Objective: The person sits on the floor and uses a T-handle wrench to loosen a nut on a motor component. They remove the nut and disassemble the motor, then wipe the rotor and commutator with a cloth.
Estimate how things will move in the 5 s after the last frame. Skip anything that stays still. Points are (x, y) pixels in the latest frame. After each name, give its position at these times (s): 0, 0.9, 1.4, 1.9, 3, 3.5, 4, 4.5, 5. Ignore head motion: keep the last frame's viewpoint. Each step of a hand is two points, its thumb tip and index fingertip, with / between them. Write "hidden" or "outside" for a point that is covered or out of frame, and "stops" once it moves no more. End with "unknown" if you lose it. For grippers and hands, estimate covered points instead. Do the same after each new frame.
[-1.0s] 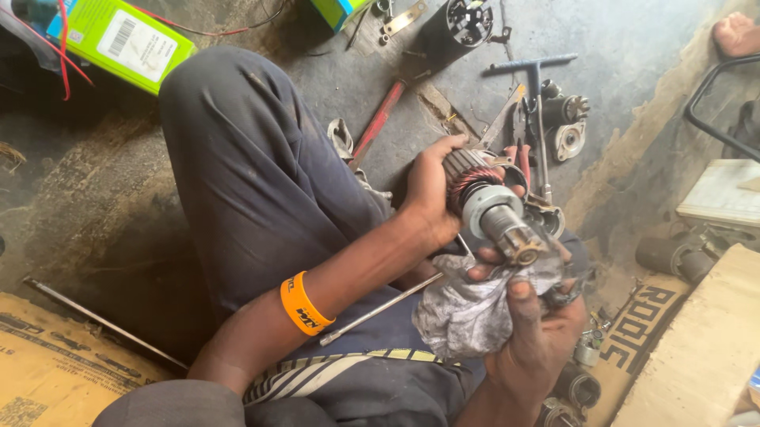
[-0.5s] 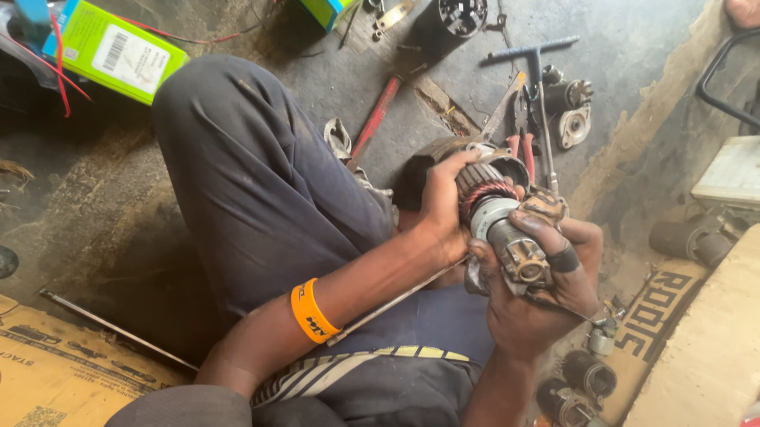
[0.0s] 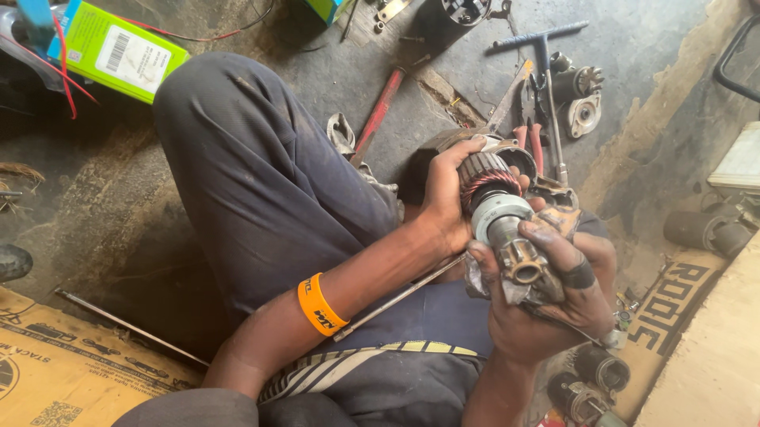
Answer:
motor rotor with copper windings and pinion gear: (500, 213) (506, 215) (515, 212) (524, 214) (445, 258) (465, 278) (471, 285) (453, 271) (463, 268)
greasy grey-white cloth: (479, 278) (479, 280) (484, 281) (494, 283) (440, 305) (457, 311) (462, 323) (456, 321) (455, 316)
left hand: (478, 140)/(511, 149) (487, 146)/(520, 152) (491, 147)/(527, 145) (502, 163)/(542, 173) (421, 229)/(457, 248) (429, 238)/(437, 260) (461, 285)/(478, 243) (451, 278)/(462, 241) (450, 288)/(465, 246)
right hand: (474, 242)/(529, 226) (480, 242)/(529, 228) (490, 237)/(540, 223) (502, 233)/(555, 217) (438, 271)/(458, 244) (474, 297)/(490, 272) (462, 307)/(501, 277) (443, 297)/(484, 257) (462, 286)/(490, 254)

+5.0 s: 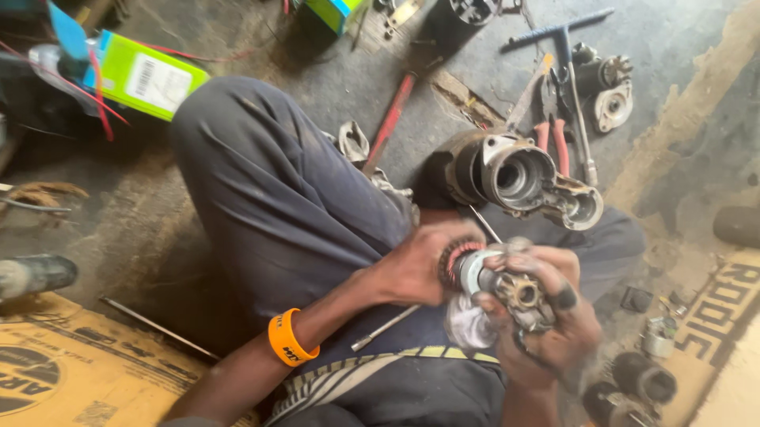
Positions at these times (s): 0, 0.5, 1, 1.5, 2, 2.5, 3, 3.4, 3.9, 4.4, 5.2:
motor rotor with copper windings and pinion gear: (481, 273) (486, 262) (473, 277) (500, 271) (509, 267) (510, 268) (469, 272) (455, 270) (468, 278) (475, 277) (445, 266)
greasy grey-white cloth: (470, 323) (469, 312) (471, 328) (498, 322) (500, 315) (499, 315) (466, 324) (459, 324) (454, 323) (454, 325) (491, 303)
left hand: (469, 293)/(483, 249) (473, 272)/(480, 229) (456, 289)/(474, 251) (456, 290)/(478, 251) (454, 280)/(476, 238) (455, 277)/(474, 235) (456, 280)/(475, 245) (462, 277)/(471, 242) (461, 282)/(474, 245) (461, 284)/(476, 245) (447, 277)/(452, 242)
right hand: (477, 291)/(507, 258) (489, 290)/(520, 265) (486, 306)/(512, 274) (544, 294)/(558, 253) (542, 284)/(571, 258) (538, 283)/(568, 261) (472, 301)/(514, 273) (456, 315)/(497, 271) (455, 308)/(515, 291) (462, 303)/(518, 287) (434, 295)/(480, 274)

